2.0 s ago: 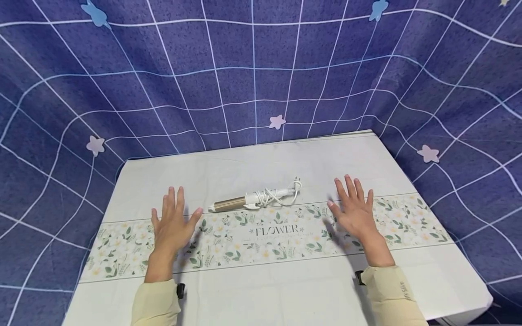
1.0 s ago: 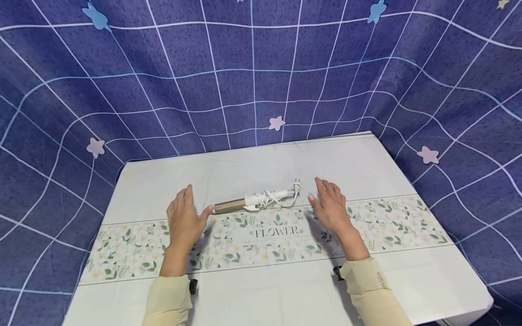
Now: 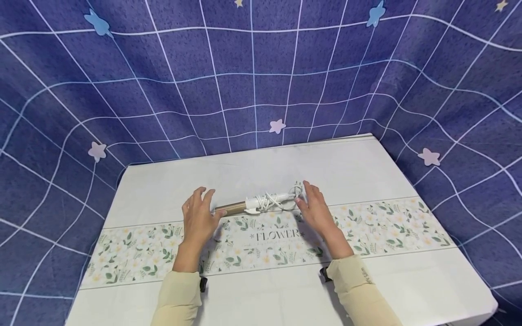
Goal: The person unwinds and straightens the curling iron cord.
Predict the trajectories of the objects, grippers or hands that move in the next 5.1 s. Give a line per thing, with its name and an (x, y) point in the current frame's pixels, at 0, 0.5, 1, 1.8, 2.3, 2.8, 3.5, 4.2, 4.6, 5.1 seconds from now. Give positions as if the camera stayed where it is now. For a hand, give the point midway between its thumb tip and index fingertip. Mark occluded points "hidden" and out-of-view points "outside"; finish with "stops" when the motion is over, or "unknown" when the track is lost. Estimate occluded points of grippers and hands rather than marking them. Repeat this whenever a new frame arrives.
left hand: (214, 200) (220, 203) (224, 203) (233, 204) (237, 205) (238, 205) (239, 206) (237, 205) stops

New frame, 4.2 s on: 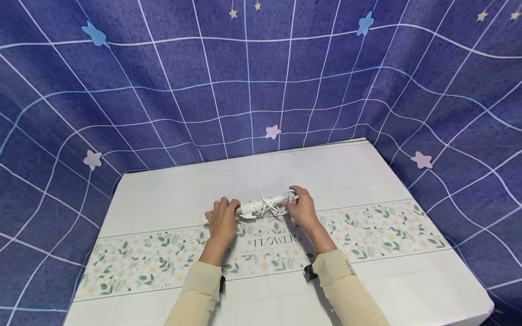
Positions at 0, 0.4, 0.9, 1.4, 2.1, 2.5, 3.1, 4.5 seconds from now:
white and gold curling iron with cord: (250, 207) (250, 206) (252, 204) (252, 201) (247, 198) (247, 197) (247, 205) (232, 204)
left hand: (234, 210) (235, 209) (237, 207) (236, 206) (232, 204) (232, 203) (231, 209) (215, 211)
right hand: (282, 194) (283, 193) (284, 190) (280, 190) (283, 193) (286, 193) (299, 188) (333, 185)

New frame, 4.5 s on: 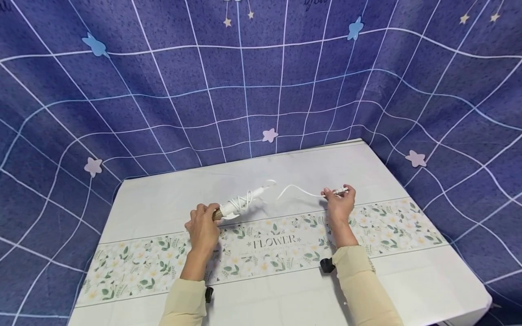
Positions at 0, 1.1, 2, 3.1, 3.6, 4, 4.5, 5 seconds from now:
right hand: (330, 186) (332, 191) (336, 187) (306, 194) (289, 199) (285, 200) (291, 193) (300, 182)

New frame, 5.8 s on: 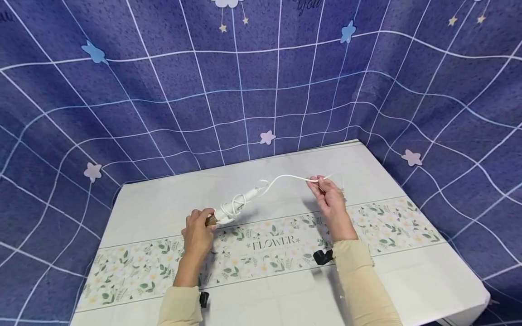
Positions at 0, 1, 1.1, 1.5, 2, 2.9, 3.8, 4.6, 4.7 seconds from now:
white and gold curling iron with cord: (225, 211) (218, 219) (216, 220) (214, 221) (209, 220) (204, 218) (205, 215) stops
left hand: (209, 217) (201, 226) (200, 225) (198, 228) (192, 229) (188, 225) (189, 223) stops
right hand: (314, 177) (325, 170) (325, 170) (329, 170) (333, 169) (326, 178) (318, 184) (295, 188) (291, 190)

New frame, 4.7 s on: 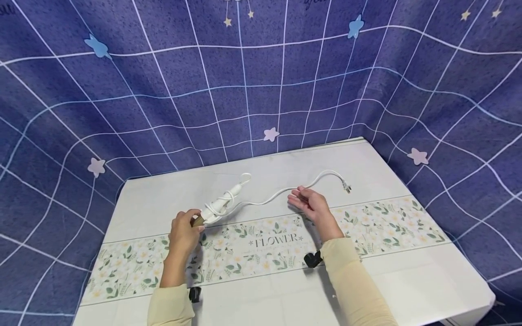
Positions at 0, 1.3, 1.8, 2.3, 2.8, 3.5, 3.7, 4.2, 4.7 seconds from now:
white and gold curling iron with cord: (210, 210) (216, 208) (217, 208) (217, 213) (216, 221) (210, 216) (208, 217) (210, 229) (202, 226)
left hand: (196, 218) (201, 215) (203, 217) (203, 222) (201, 230) (194, 227) (192, 227) (193, 235) (184, 237)
right hand: (295, 188) (245, 203) (236, 202) (247, 193) (268, 177) (282, 173) (284, 171) (289, 162) (298, 159)

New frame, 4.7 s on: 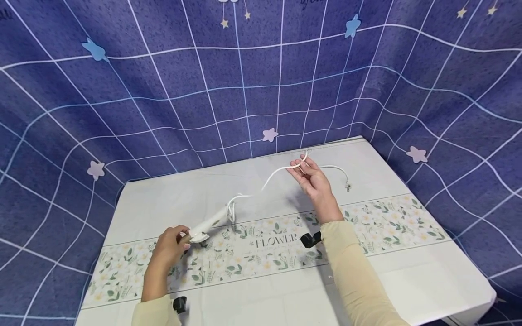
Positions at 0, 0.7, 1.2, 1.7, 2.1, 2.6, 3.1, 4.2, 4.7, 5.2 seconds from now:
white and gold curling iron with cord: (201, 227) (188, 223) (184, 220) (185, 221) (185, 221) (187, 221) (193, 218) (199, 218) (199, 221) (196, 226)
left hand: (184, 238) (174, 237) (170, 235) (172, 236) (171, 235) (173, 235) (178, 232) (184, 233) (183, 235) (180, 240)
right hand: (297, 159) (302, 169) (303, 175) (303, 180) (304, 181) (278, 189) (253, 196) (228, 198) (231, 194) (246, 177)

